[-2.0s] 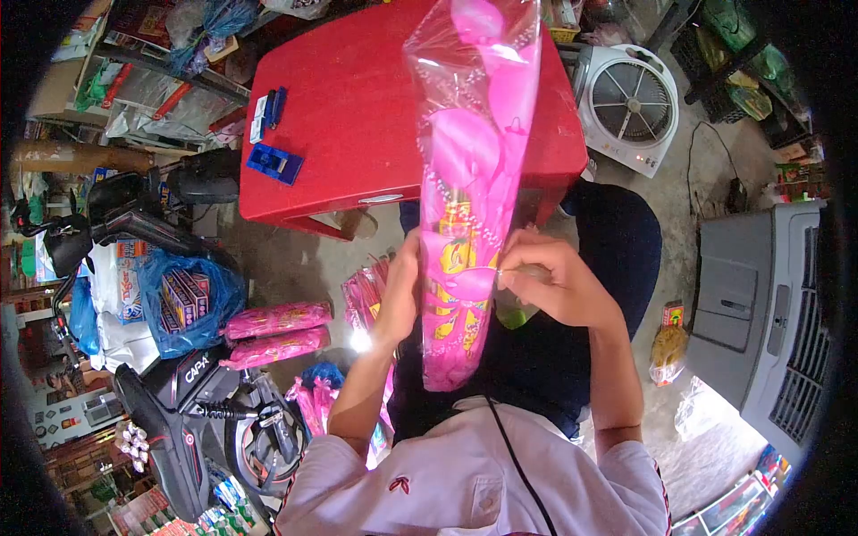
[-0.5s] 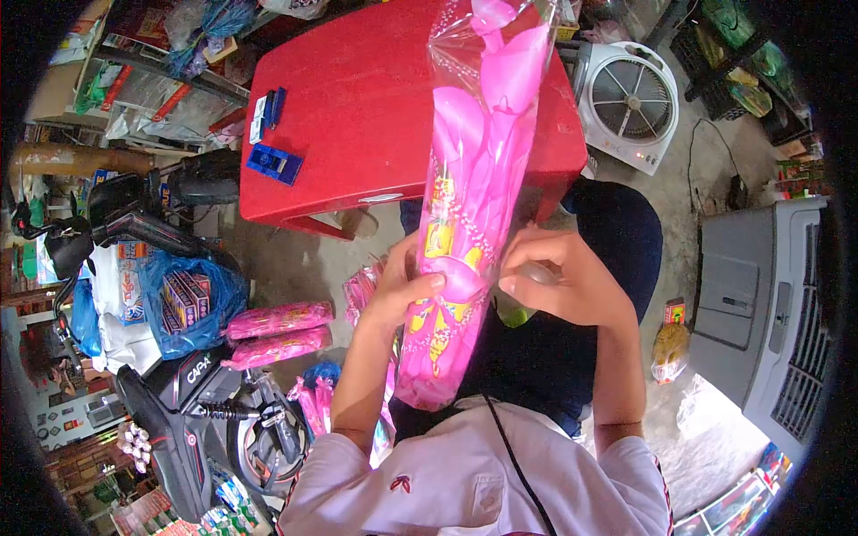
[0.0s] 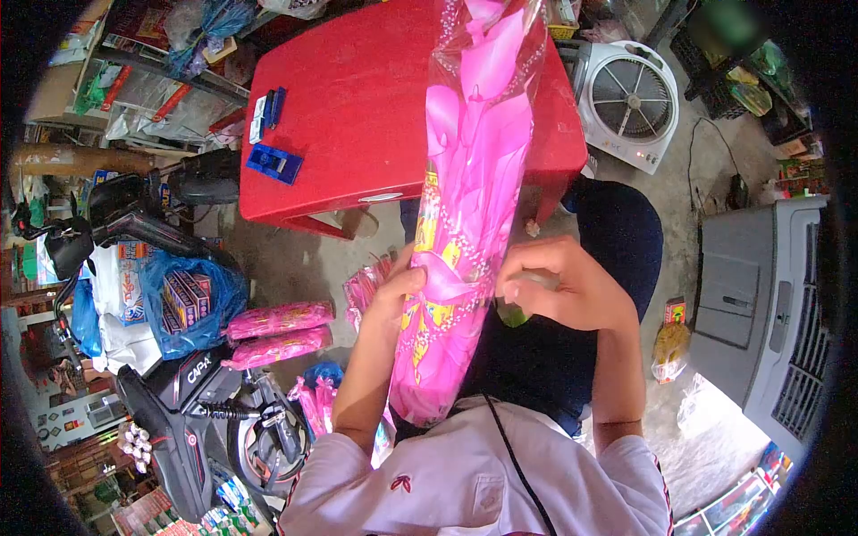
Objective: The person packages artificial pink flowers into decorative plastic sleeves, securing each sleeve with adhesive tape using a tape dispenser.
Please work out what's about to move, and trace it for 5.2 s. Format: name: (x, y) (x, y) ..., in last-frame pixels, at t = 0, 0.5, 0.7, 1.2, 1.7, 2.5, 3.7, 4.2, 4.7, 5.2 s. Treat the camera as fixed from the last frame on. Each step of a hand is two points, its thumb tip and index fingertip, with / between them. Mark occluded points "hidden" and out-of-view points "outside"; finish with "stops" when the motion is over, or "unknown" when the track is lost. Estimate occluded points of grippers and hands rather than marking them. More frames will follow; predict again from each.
pink flower pack in clear plastic sleeve: (469, 214) (463, 216) (461, 215) (460, 219) (470, 227) (455, 208) (460, 217) (469, 218) (415, 144) (430, 135)
roll of clear tape: (532, 281) (533, 275) (533, 273) (524, 269) (527, 264) (516, 249) (520, 266) (527, 267) hidden hidden
left hand: (413, 276)/(439, 239) (404, 264)/(443, 236) (399, 263)/(443, 234) (384, 257)/(453, 226) (407, 255)/(466, 238) (477, 273)/(453, 218) (453, 267)/(442, 214) (453, 269)/(446, 214) (388, 133)/(408, 130) (425, 109)/(427, 119)
right hand: (509, 294)/(509, 294) (511, 285)/(507, 291) (507, 285)/(506, 289) (498, 285)/(494, 278) (501, 286)/(496, 269) (478, 274)/(495, 262) (492, 284)/(495, 279) (501, 291)/(504, 284) (437, 141)/(447, 152) (451, 118)/(460, 131)

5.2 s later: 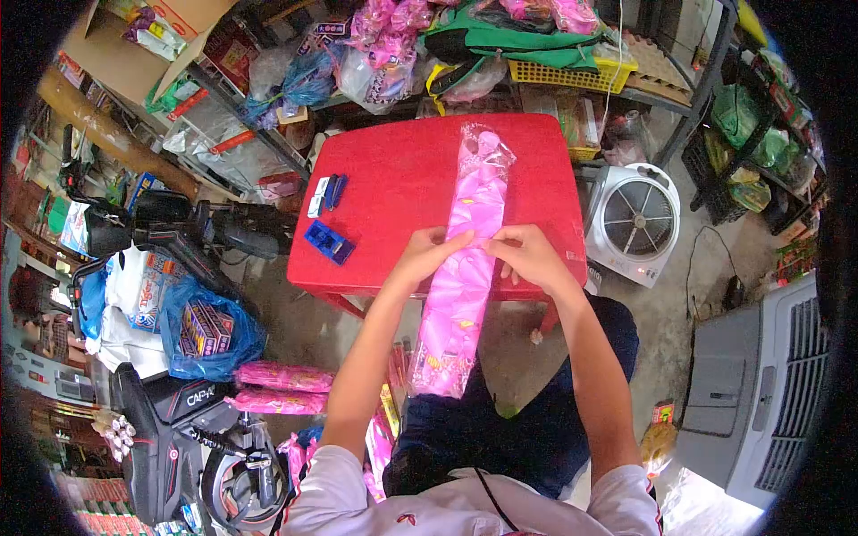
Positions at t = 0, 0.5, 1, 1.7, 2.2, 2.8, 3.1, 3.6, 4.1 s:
pink flower pack in clear plastic sleeve: (468, 255) (463, 257) (461, 258) (460, 236) (429, 270) (403, 234) (415, 226) (430, 218) (418, 218)
blue tape dispenser: (328, 243) (328, 243) (332, 244) (411, 241) (461, 237) stops
left hand: (468, 234)/(467, 239) (457, 231)/(452, 240) (342, 254)/(324, 211) (404, 257)/(408, 229) (401, 264)/(440, 263) (425, 237)/(409, 219) (445, 229)/(410, 195) (450, 226)/(416, 184) (435, 225)/(396, 186)
right hand: (487, 245)/(491, 255) (482, 238)/(489, 248) (481, 238)/(484, 245) (482, 238)/(484, 246) (452, 257)/(453, 266) (459, 242)/(461, 248) (477, 231)/(480, 238) (480, 227)/(488, 235) (489, 229)/(497, 231)

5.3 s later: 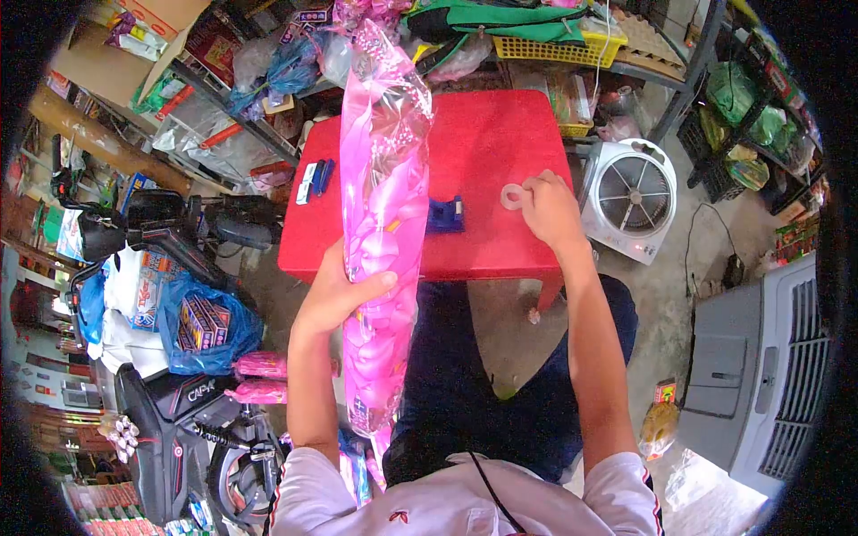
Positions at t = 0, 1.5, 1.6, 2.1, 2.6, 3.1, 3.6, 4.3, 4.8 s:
pink flower pack in clear plastic sleeve: (385, 234) (405, 253) (407, 253) (408, 255) (407, 257) (406, 260) (405, 267) (401, 269) (410, 273)
roll of clear tape: (513, 197) (538, 182) (538, 182) (538, 182) (541, 170) (540, 175) (539, 181) stops
left hand: (394, 277)/(384, 233) (418, 296)/(406, 248) stops
right hand: (528, 196)/(529, 188) (535, 186)/(562, 194) (535, 186)/(563, 194) (533, 191)/(567, 185) (551, 184)/(562, 177) (544, 189)/(552, 177) (542, 205)/(548, 197) (534, 198)/(534, 177) (472, 323)/(465, 302)

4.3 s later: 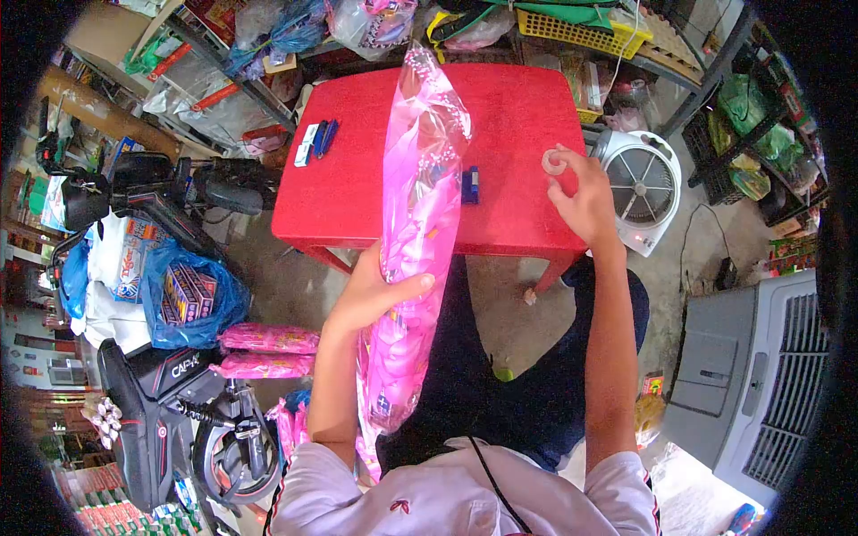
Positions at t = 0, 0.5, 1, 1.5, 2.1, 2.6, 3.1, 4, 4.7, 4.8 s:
pink flower pack in clear plastic sleeve: (418, 239) (429, 242) (465, 251) (474, 255) (480, 259) (482, 263) (465, 234) (538, 242) (540, 267) (539, 273)
left hand: (431, 280)/(420, 234) (427, 284)/(422, 243) (422, 289)/(453, 256) (440, 292)/(453, 253) (437, 288)/(463, 257) (445, 252)/(470, 251) (486, 263)/(444, 220) (482, 355)/(487, 318) (453, 412)/(438, 352) (456, 421)/(441, 370)
right hand: (559, 176)/(561, 154) (493, 301)/(486, 278) (487, 316)/(495, 288) (482, 319)/(500, 286) (493, 300)/(496, 271) (494, 297)/(499, 255) (494, 307)/(495, 251) (558, 269)/(521, 254) (578, 246)/(542, 241) (576, 244)/(541, 241)

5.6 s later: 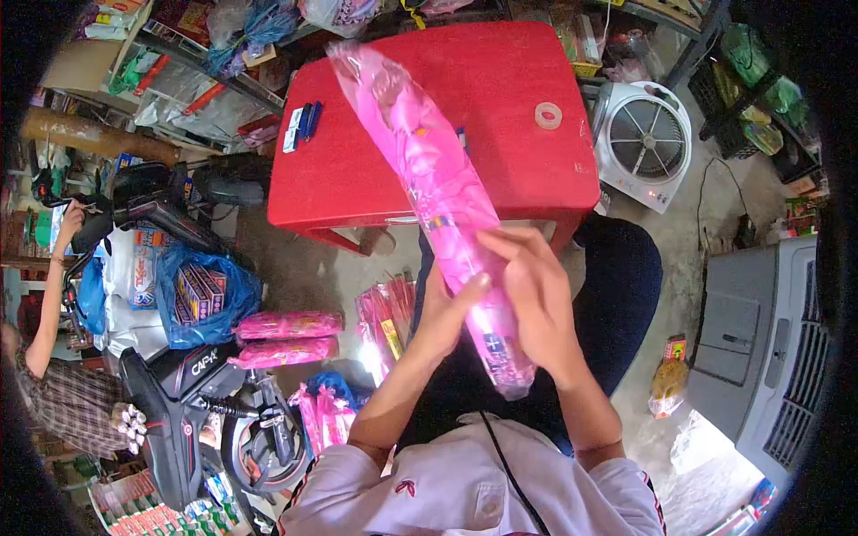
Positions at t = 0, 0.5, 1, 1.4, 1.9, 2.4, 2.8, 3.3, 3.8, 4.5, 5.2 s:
pink flower pack in clear plastic sleeve: (449, 214) (502, 198) (506, 184) (481, 145) (476, 147) (479, 150) (475, 143) (480, 137) (483, 136) (453, 138) (432, 143)
blue tape dispenser: (461, 139) (461, 139) (428, 151) (388, 134) stops
left hand: (484, 277)/(468, 242) (474, 224)/(508, 219) (425, 159)/(414, 121) (395, 158)/(375, 136) (467, 267)/(453, 262) (469, 270)/(453, 258) (467, 268)/(438, 234) (490, 282)/(487, 265) (460, 267)/(460, 245) (372, 251)/(391, 252) (342, 238)/(359, 231)
right hand: (492, 285)/(493, 232) (521, 310)/(523, 274) (530, 281)/(527, 257) (515, 220)/(518, 205) (509, 270)/(522, 238) (514, 270)/(525, 259) (525, 172)/(533, 147) (441, 43)/(468, 37) (470, 21)/(488, 31) (520, 57)/(510, 57) (527, 44)/(513, 41)

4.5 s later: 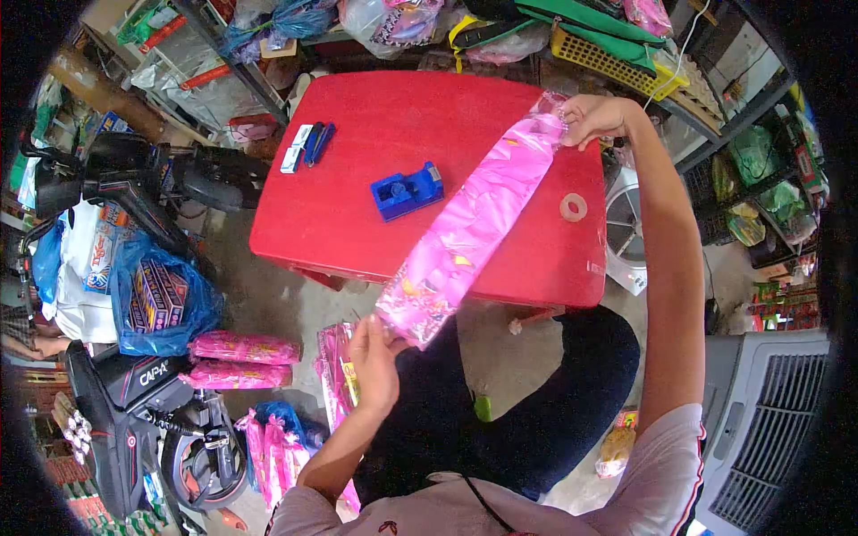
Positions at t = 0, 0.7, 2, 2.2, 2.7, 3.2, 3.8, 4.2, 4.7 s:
pink flower pack in clear plastic sleeve: (479, 214) (455, 215) (459, 212) (458, 213) (456, 215) (454, 220) (458, 223) (493, 229) (499, 225)
left hand: (368, 317)/(387, 320) (335, 294)/(354, 289) (341, 294)/(352, 277) (345, 295)/(352, 277) (332, 290)/(350, 276) (337, 288)/(354, 276) (360, 307)/(362, 295) (445, 345)/(436, 313) (457, 349)/(448, 320)
right hand: (563, 142)/(551, 136) (576, 132)/(559, 121) (541, 143)/(541, 145) (539, 143)/(539, 146) (542, 144)/(533, 135) (541, 144)/(532, 139) (607, 131)/(604, 127) (583, 214)/(587, 203) (587, 214)/(590, 208)

